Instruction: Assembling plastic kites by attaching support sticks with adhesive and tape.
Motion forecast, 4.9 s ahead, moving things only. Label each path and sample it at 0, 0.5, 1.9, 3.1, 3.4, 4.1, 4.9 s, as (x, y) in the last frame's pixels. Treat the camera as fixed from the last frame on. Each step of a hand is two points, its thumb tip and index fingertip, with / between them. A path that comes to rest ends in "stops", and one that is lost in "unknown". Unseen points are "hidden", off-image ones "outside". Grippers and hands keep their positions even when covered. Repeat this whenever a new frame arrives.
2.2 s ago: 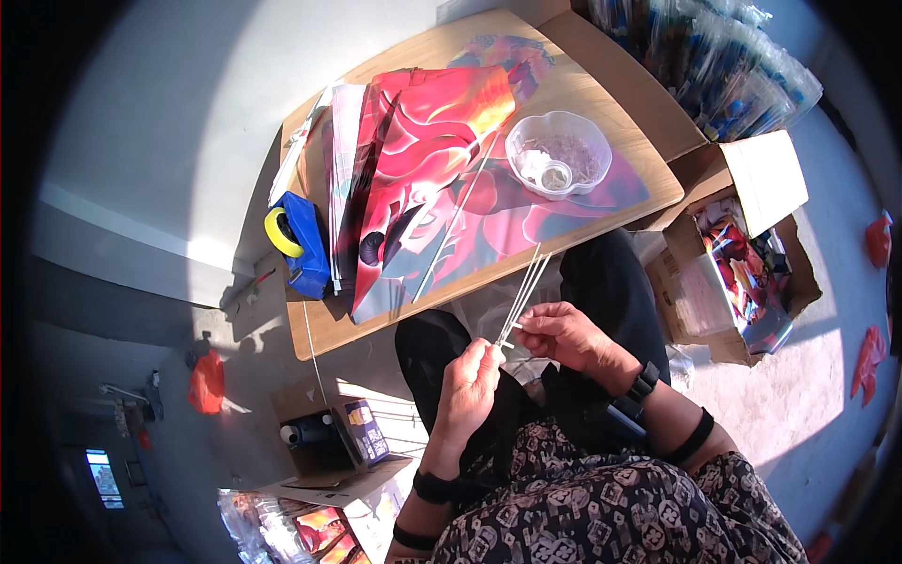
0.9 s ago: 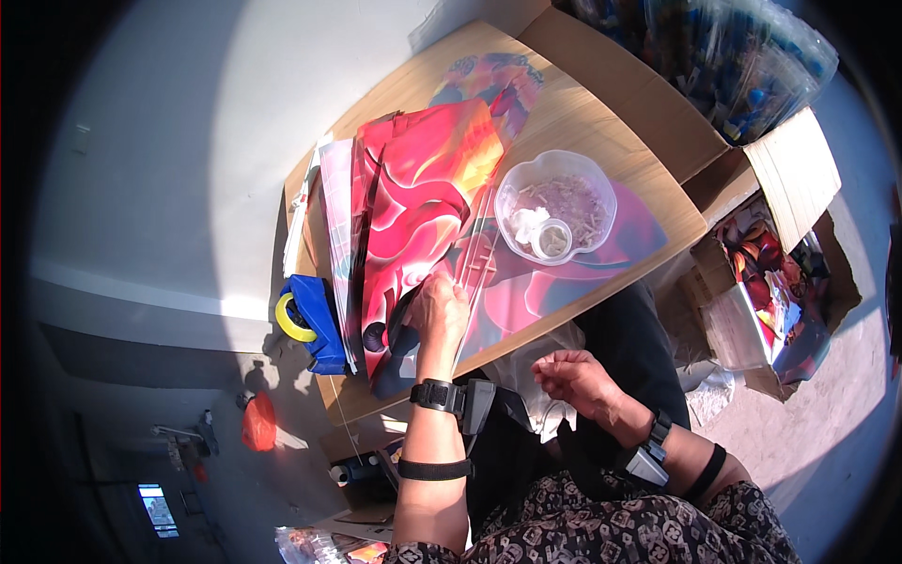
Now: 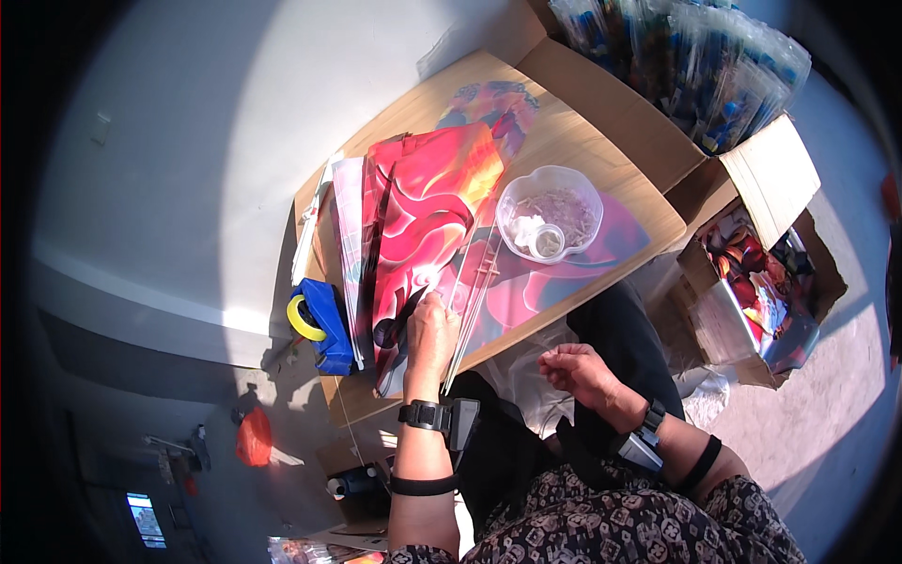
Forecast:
plain thin white stick: (459, 271) (530, 383) (538, 384) (519, 376) (519, 376) (527, 378) (532, 379)
thin white stick with connector: (462, 271) (534, 383) (540, 384) (530, 382) (530, 382) (537, 386) (539, 386)
left hand: (444, 311)/(438, 311) (506, 435)/(503, 441) (515, 426)/(516, 430) (501, 428)/(499, 436) stops
right hand: (547, 356)/(541, 362) (545, 352)/(553, 360) (552, 354)/(558, 358) (570, 342)/(568, 344) (569, 340)/(577, 345) (574, 336)/(570, 334) (577, 334)/(576, 337)

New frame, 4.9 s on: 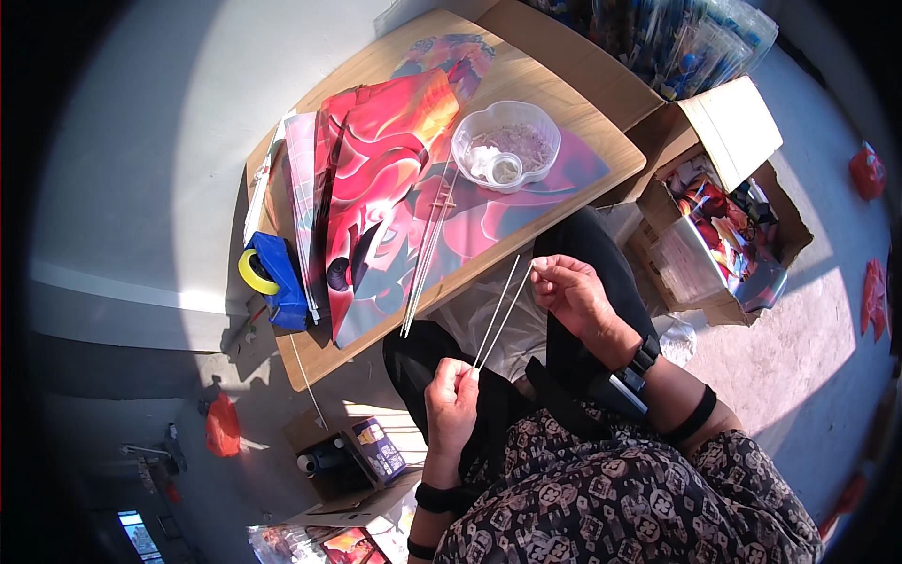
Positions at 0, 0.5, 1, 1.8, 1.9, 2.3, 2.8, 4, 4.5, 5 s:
plain thin white stick: (498, 310) (495, 311) (493, 310) (457, 269) (430, 250) hidden hidden (501, 206) (470, 180) (448, 183)
thin white stick with connector: (506, 316) (506, 317) (504, 318) (467, 278) (441, 256) (440, 208) (442, 198) hidden hidden hidden
clear plastic bowl of connectors: (505, 145) (505, 145) (505, 145) (505, 145) (505, 145) (506, 147) (519, 142) (736, 238) (731, 229) (727, 227)
left hand: (474, 371)/(469, 379) (473, 371)/(469, 378) (469, 369)/(464, 375) (436, 337)/(436, 344) (414, 315)/(414, 323) (410, 231)/(402, 229) (414, 228)/(406, 227) (455, 270)/(451, 275) (434, 249)/(431, 250) (449, 217)/(449, 223)
right hand: (541, 263)/(541, 267) (542, 264)/(541, 267) (543, 269)/(542, 269) (517, 264)/(516, 265) (531, 225)/(532, 216) (532, 187)/(539, 170) (541, 187)/(550, 181) (730, 270)/(733, 273) (735, 248)/(735, 248) (542, 294)/(535, 285)

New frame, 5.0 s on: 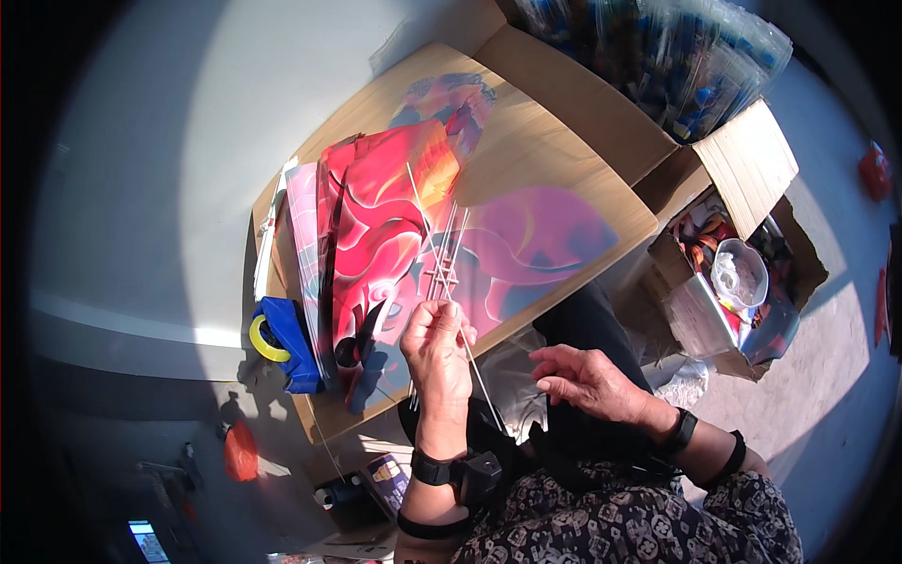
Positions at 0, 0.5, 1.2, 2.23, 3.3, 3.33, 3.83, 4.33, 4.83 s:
bundle of white sticks with connectors: (444, 271) (444, 271) (440, 271) (490, 254) (549, 160) (550, 160) (548, 155) (550, 158) (558, 162)
plain thin white stick: (445, 289) (705, 260) (755, 341) (752, 342) hidden hidden hidden hidden hidden
left hand: (452, 305)/(452, 311) (462, 327)/(456, 324) (439, 341)/(437, 340) (482, 325)/(472, 324) (474, 346)/(465, 347) (473, 346)/(464, 347) (474, 343)/(465, 343) (474, 340)/(465, 343) (449, 366)/(439, 361)
right hand: (544, 380)/(539, 365) (654, 332)/(640, 340) (742, 358)/(739, 377) (499, 375)/(498, 365) (620, 196)/(625, 194) (619, 196)/(624, 194) (614, 190)/(620, 188) (615, 199)/(623, 196) (590, 271)/(586, 265)

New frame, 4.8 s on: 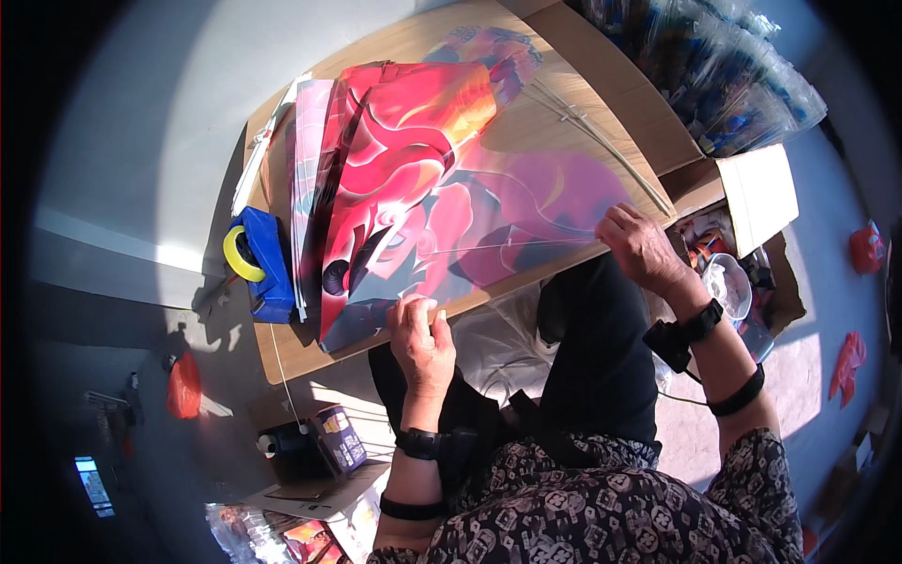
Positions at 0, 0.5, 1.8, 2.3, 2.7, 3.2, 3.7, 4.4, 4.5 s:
left hand: (442, 315)/(434, 307) (473, 324)/(443, 284) (485, 329)/(453, 288) stops
right hand: (609, 243)/(607, 236) (587, 238)/(584, 233) (519, 262)/(519, 253) (487, 275)/(489, 265) stops

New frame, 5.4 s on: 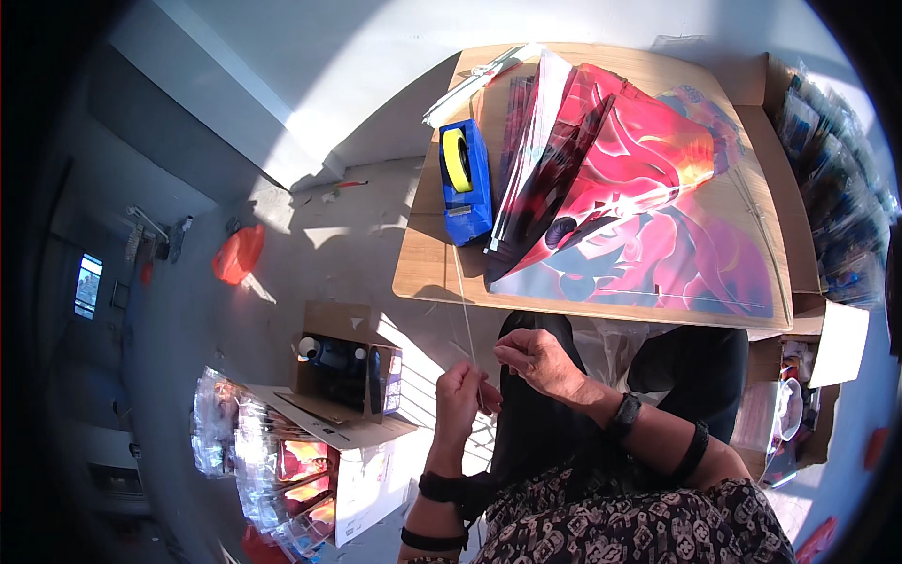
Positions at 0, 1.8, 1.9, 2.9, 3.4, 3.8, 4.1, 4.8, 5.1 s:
strip of clear tape: hidden hidden hidden hidden (464, 225) (455, 255) (467, 328) (681, 317) (687, 301)
left hand: (476, 368)/(486, 379) (497, 462)/(493, 469) (496, 462)/(493, 469) (485, 472)/(480, 471) (472, 476)/(469, 475) (474, 473)/(471, 474) (456, 465)/(452, 463) (569, 318)/(563, 325) (572, 295)/(576, 296)
right hand: (498, 354)/(502, 356) (485, 369)/(489, 375) (485, 373)/(490, 378) (479, 219)/(474, 231) (473, 236)/(472, 241) (458, 237)/(463, 239) (488, 233)/(497, 234) (767, 320)/(769, 323) (763, 310)/(764, 315)

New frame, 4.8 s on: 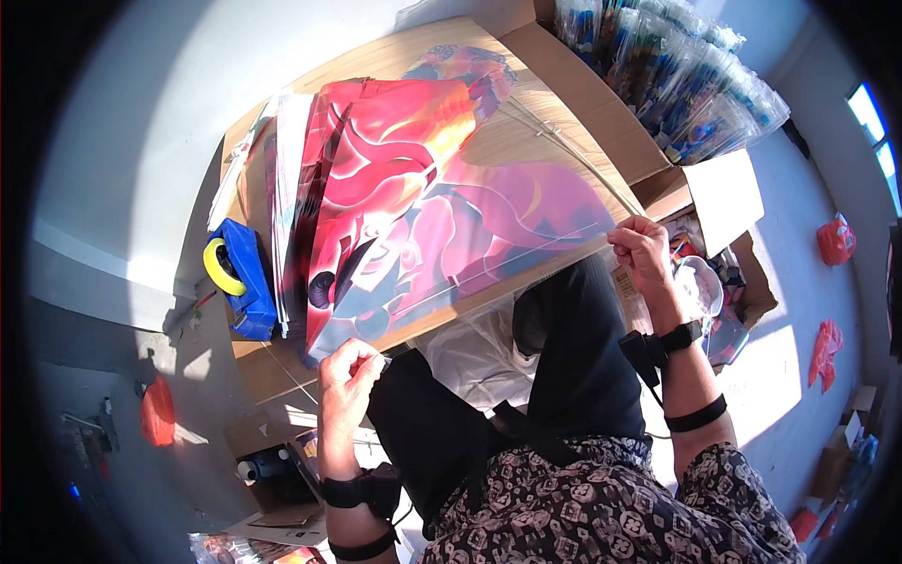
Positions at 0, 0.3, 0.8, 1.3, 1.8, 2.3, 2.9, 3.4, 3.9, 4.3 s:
strip of clear tape: (493, 293) (499, 270) (495, 265) (490, 268) stops
left hand: (379, 357)/(377, 366) (378, 329)/(382, 329) (376, 313)/(378, 312) (380, 310)/(382, 310) (388, 312)/(385, 312) (390, 313)/(385, 313) (385, 318)/(374, 317) (453, 336)/(418, 294) (238, 330)/(239, 329) (238, 305)/(238, 308)
right hand: (612, 233)/(616, 235) (605, 223)/(609, 228) (601, 222)/(608, 226) (599, 221)/(610, 226) (601, 220)/(612, 224) (602, 220)/(612, 224) (609, 217)/(619, 219) (562, 283)/(562, 228) (522, 279)/(522, 260) (501, 272)/(506, 270)

